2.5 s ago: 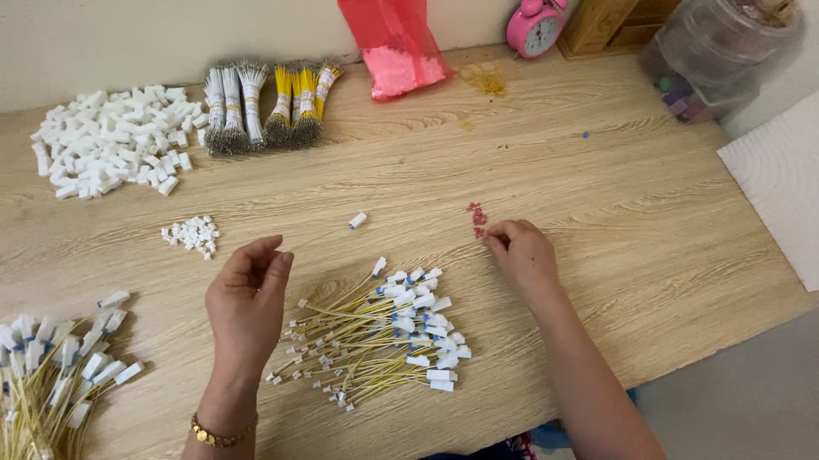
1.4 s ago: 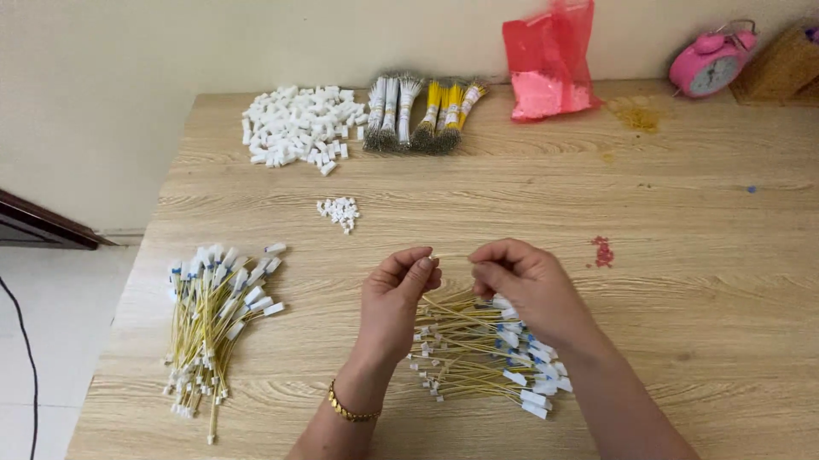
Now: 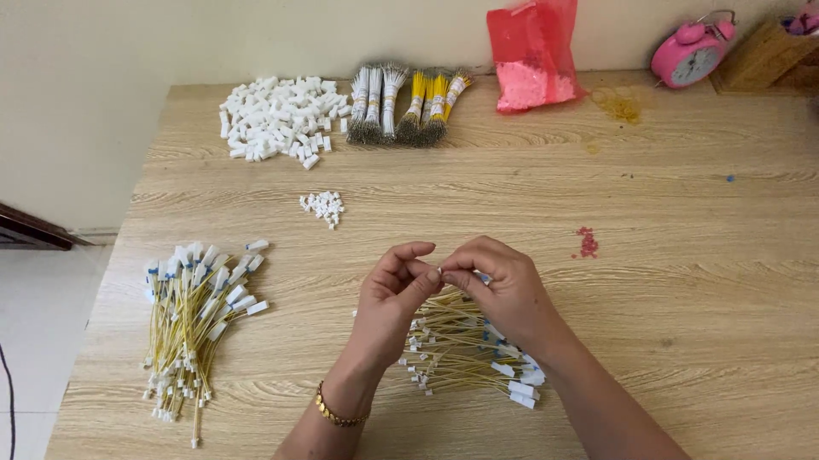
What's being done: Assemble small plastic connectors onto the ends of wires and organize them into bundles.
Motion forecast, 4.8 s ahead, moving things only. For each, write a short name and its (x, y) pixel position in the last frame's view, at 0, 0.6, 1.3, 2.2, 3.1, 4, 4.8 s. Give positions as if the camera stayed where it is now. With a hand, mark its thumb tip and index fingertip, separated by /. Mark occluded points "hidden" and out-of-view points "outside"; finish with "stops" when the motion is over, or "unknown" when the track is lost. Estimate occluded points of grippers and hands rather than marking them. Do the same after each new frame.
bundle of yellow wires with white connectors: (467, 348) (467, 348) (467, 348) (467, 348) (458, 328) (672, 276) (741, 266)
bundle of yellow wires with white connectors: (189, 326) (189, 326) (189, 326) (189, 326) (189, 326) (189, 326) (173, 318)
left hand: (432, 276)/(429, 250) (439, 289)/(439, 258) (391, 292)/(394, 281) (384, 296)/(375, 259) (443, 366)/(407, 298) (359, 348)/(300, 294) (206, 344)/(135, 312)
right hand: (446, 276)/(445, 269) (457, 286)/(449, 278) (492, 362)/(509, 284) (475, 326)/(501, 262) (448, 389)/(438, 285) (666, 276)/(680, 253) unknown

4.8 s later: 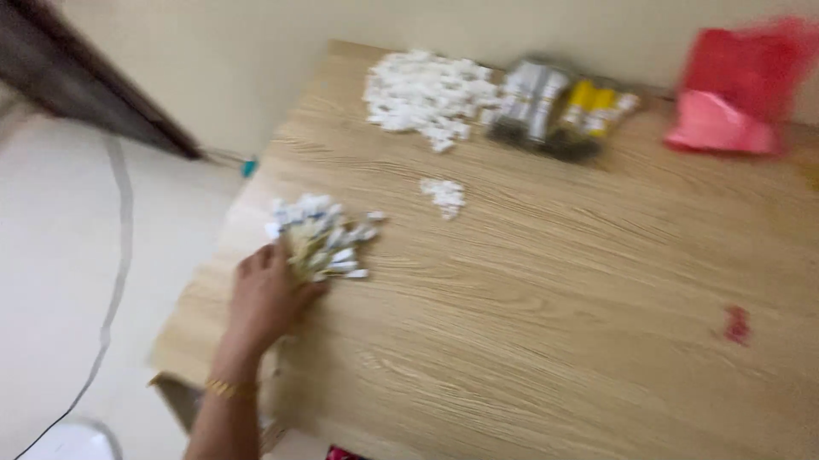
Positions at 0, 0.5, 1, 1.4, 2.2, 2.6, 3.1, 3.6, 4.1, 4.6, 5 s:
bundle of yellow wires with white connectors: (307, 253) (446, 316) (618, 389) (635, 386) (614, 378) (605, 334) (624, 254) (649, 279) stops
yellow wire with white connectors: hidden hidden hidden hidden hidden hidden (531, 328) (552, 333) (609, 345) (641, 374) (654, 388)
left hand: (323, 287)/(280, 235) (406, 333)/(417, 283) (552, 416)/(589, 337) (592, 404)/(601, 381) (567, 355)/(565, 343) (531, 310)/(530, 297) (593, 254)/(589, 248) (607, 278)/(605, 268) (580, 330)/(582, 319) (591, 344)/(596, 326) (596, 351)/(601, 333)

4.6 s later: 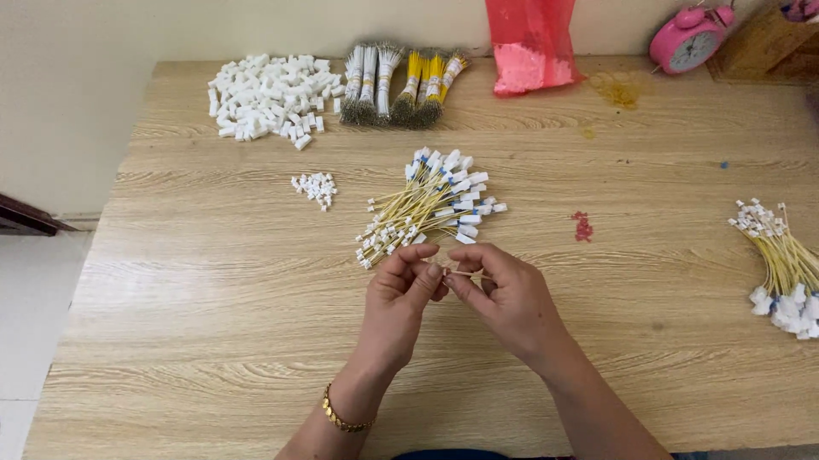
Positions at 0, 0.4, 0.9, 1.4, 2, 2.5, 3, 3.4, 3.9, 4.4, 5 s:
yellow wire with white connectors: (463, 273) (466, 279) (475, 298) (493, 322) stops
yellow wire with white connectors: hidden hidden hidden (412, 257) (394, 239) (384, 242) (323, 252) (431, 265) (450, 280) (455, 285) (470, 292)
left hand: (435, 269)/(436, 252) (441, 272)/(443, 256) (450, 301)/(453, 280) (409, 287)/(394, 247) (378, 259)/(367, 233) (349, 268)/(344, 263) (314, 258)/(312, 254) (407, 271)/(412, 262) (432, 281)/(430, 259) (434, 283)/(433, 259) (447, 295)/(445, 264)
right hand: (450, 280)/(449, 262) (456, 286)/(451, 273) (464, 303)/(458, 294) (546, 274)/(546, 267) (592, 238)/(601, 236) (580, 258)/(577, 249) (484, 286)/(480, 271) (446, 284)/(450, 271) (453, 287)/(449, 277) (456, 292)/(449, 283) (460, 295)/(454, 289)

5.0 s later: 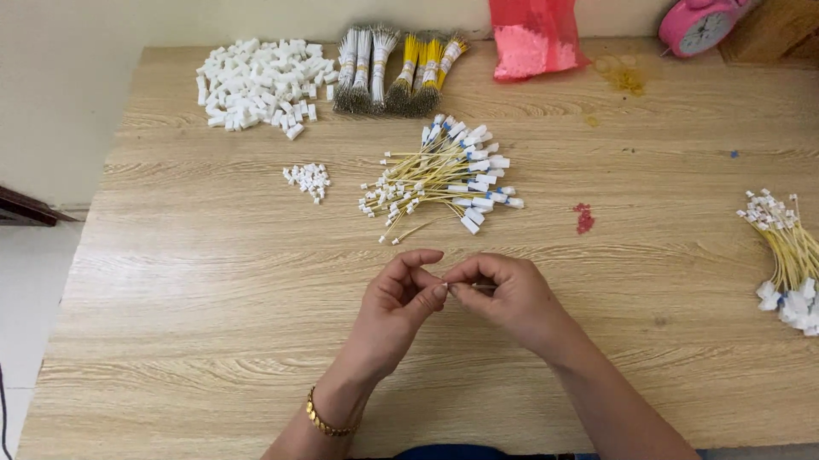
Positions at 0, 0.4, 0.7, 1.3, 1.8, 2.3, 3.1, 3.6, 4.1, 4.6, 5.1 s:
yellow wire with white connectors: (466, 286) (499, 271) (521, 290) (485, 322) stops
yellow wire with white connectors: hidden hidden hidden hidden (417, 164) hidden hidden (479, 261) (498, 270) (478, 289) (494, 302)
left hand: (442, 290)/(440, 258) (424, 279)/(422, 252) (390, 254)/(377, 236) (398, 168)/(395, 155) (396, 161)/(395, 158) (385, 153)/(380, 147) (429, 268)/(434, 257) (433, 271)/(433, 256) (444, 283)/(439, 253) (451, 290)/(447, 256) (457, 301)/(462, 266)
right hand: (456, 290)/(450, 283) (484, 281)/(480, 268) (479, 308)/(477, 296) (605, 235)/(605, 226) (608, 239)/(603, 228) (593, 246)/(599, 239) (497, 275)/(487, 263) (467, 285)/(459, 278) (461, 286)/(458, 275) (465, 294)/(461, 283) (472, 302)/(466, 294)

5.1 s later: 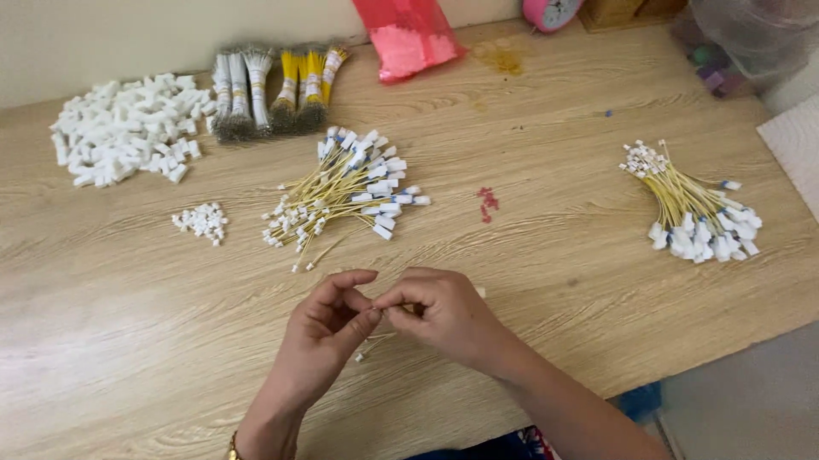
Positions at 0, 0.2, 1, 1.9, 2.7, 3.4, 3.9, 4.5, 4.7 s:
yellow wire with white connectors: (329, 249) (329, 249) (326, 246) (340, 270) (371, 293) (392, 303) (403, 296) (405, 304) (408, 300)
left hand: (376, 316)/(376, 279) (369, 324)/(372, 306) (319, 273)/(312, 261) (330, 289)/(334, 278) (342, 305)/(332, 281) (361, 310)/(355, 283) (368, 305)/(363, 276) stops
right hand: (390, 314)/(382, 308) (463, 248)/(462, 243) (487, 217)/(495, 213) (442, 250)/(437, 235) (368, 309)/(361, 298) (379, 314)/(376, 305) (391, 308)/(389, 301) (396, 312)/(391, 305) (399, 309)/(388, 305)

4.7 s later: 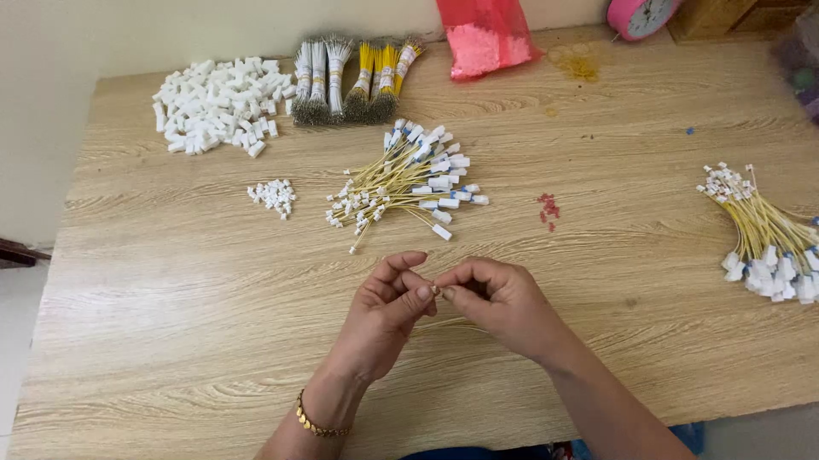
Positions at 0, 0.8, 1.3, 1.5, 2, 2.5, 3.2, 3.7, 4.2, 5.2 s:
yellow wire with white connectors: (456, 289) (454, 305) stops
yellow wire with white connectors: hidden hidden hidden (404, 171) (440, 191) (433, 250) (443, 259) (453, 265) (449, 278) (452, 311)
left hand: (424, 288)/(423, 258) (399, 293)/(400, 279) (366, 189)/(359, 179) (383, 186)/(376, 182) (385, 210)/(384, 201) (403, 255)/(407, 246) (413, 265)/(406, 242) (417, 272)/(413, 247) (415, 280)/(413, 249) (371, 278)/(376, 266)
right hand: (448, 294)/(438, 289) (547, 230)/(564, 231) (566, 227)/(575, 226) (573, 220)/(573, 214) (526, 221)/(520, 212) (441, 255)/(434, 249) (434, 267)/(431, 258) (431, 274)/(431, 266) (440, 286)/(432, 279) (544, 219)/(558, 224)

